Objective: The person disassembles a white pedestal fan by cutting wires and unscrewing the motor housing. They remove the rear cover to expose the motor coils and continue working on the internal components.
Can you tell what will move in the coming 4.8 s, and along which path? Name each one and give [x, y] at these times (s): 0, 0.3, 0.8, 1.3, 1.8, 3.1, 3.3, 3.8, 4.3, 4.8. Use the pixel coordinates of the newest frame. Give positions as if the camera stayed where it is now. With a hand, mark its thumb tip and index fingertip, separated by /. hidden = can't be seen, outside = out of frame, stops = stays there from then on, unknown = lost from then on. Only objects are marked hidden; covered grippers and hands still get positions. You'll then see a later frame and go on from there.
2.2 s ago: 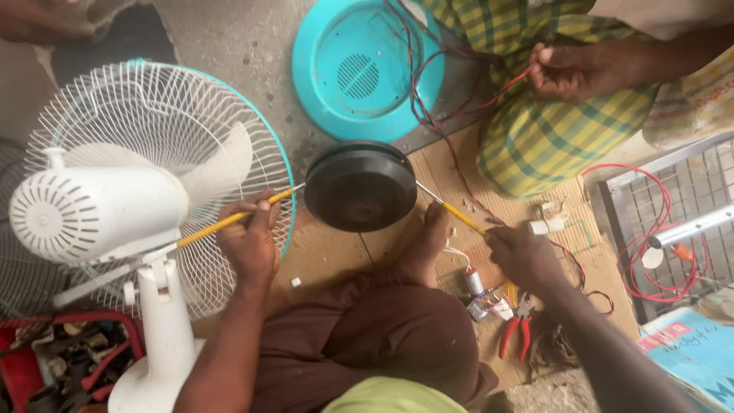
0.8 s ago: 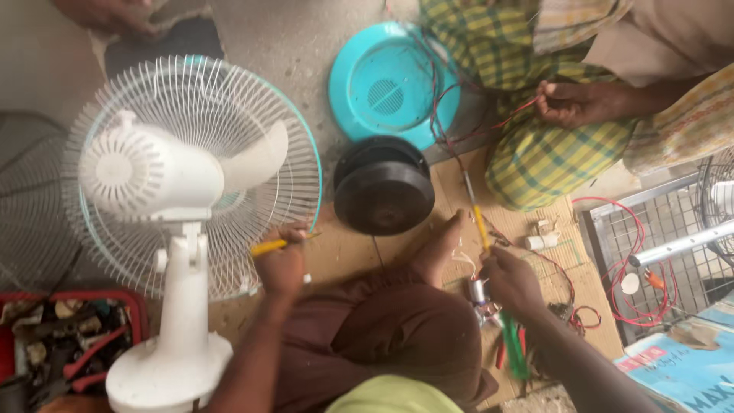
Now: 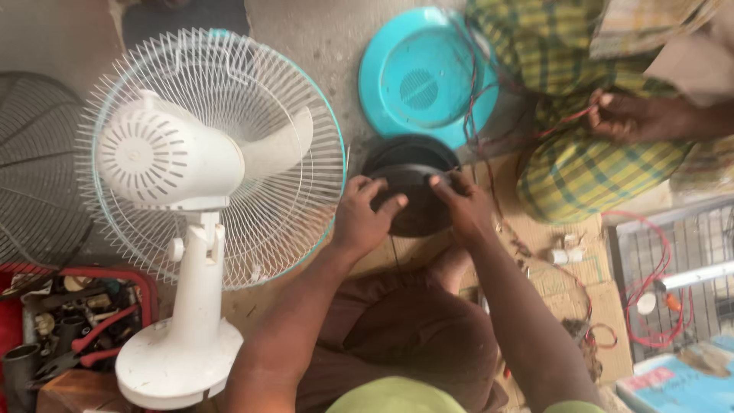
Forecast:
round black motor cover: [411, 151] [420, 180] [414, 236] [395, 255] [395, 230] [438, 180] [439, 193] [397, 251] [443, 220] [448, 195]
black motor body with copper coils: [411, 201] [412, 223] [414, 280] [404, 304] [403, 279] stops
left hand: [404, 199]/[381, 178] [361, 192]/[361, 209] [375, 228]/[383, 231] [364, 254]/[369, 249] [352, 230]/[362, 220] [344, 332]/[346, 327] [332, 310]/[349, 316] [385, 269]/[397, 246] [376, 240]/[380, 229] [336, 316]/[338, 309]
right hand: [433, 174]/[440, 168] [446, 222]/[446, 215] [463, 280]/[460, 258] [446, 253]/[446, 241] [457, 221]/[457, 211] [474, 195]/[472, 170] [483, 205]/[473, 178] [474, 265]/[462, 237] [491, 251]/[484, 228] [480, 205]/[480, 203]

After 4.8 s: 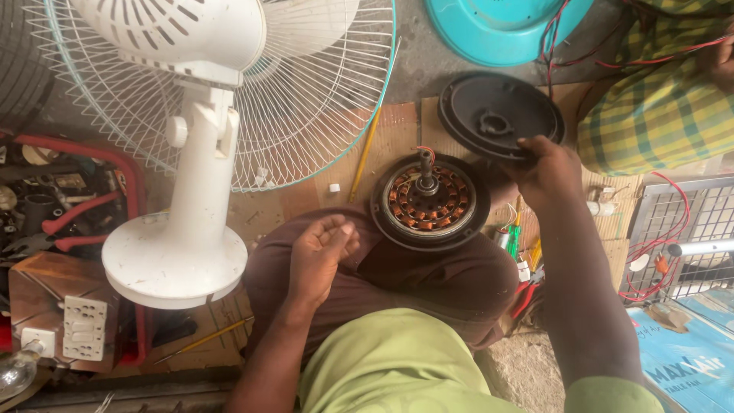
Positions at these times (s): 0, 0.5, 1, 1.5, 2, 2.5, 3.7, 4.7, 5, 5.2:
round black motor cover: [500, 117] [485, 91] [480, 97] stops
black motor body with copper coils: [429, 200] [431, 203] [429, 201] [422, 190] [414, 208] [419, 240] [414, 246] [427, 261] [429, 266] [437, 293]
left hand: [346, 231]/[347, 224] [385, 235]/[392, 242] [389, 221]/[387, 231] [382, 190]/[389, 197] [393, 235]/[386, 205] [388, 248]/[382, 229] [387, 264]/[376, 260] [399, 275]/[388, 264] [406, 283]/[393, 269] [410, 306]/[404, 290]
right hand: [528, 136]/[527, 134] [495, 114]/[504, 95] [479, 155]/[471, 147] [467, 168]/[462, 157] [476, 200]/[468, 175] [463, 235]/[475, 199] [472, 197]/[456, 182] [486, 266]/[488, 253] [491, 279]/[495, 268] [507, 307]/[508, 299]

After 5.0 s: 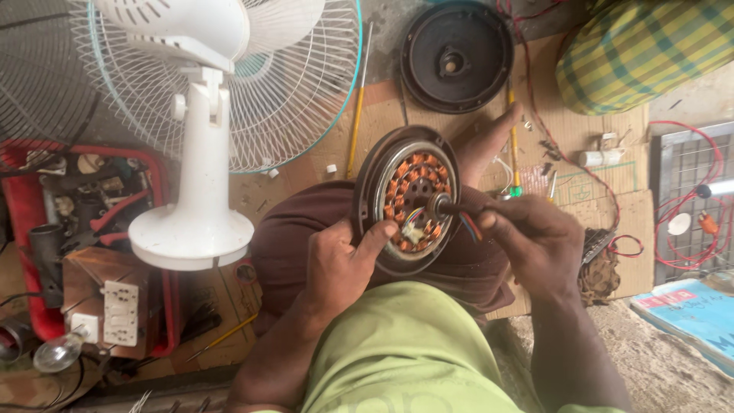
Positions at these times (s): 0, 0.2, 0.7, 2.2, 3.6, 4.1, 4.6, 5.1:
black motor body with copper coils: [407, 200] [414, 220] [419, 243] [447, 251] [434, 253] [421, 244] [408, 232] [400, 226]
left hand: [392, 226]/[384, 223] [395, 244]/[393, 237] [413, 274]/[406, 252] [467, 319]/[428, 263] [435, 312]/[418, 278] [414, 297]/[407, 270] [408, 251]/[377, 236] [386, 223]/[362, 211]
right hand: [484, 221]/[489, 212] [503, 246]/[505, 241] [504, 267]/[509, 266] [491, 274]/[491, 246] [505, 280]/[516, 291] [489, 265]/[499, 279] [461, 253]/[471, 267] [427, 256]/[450, 267]

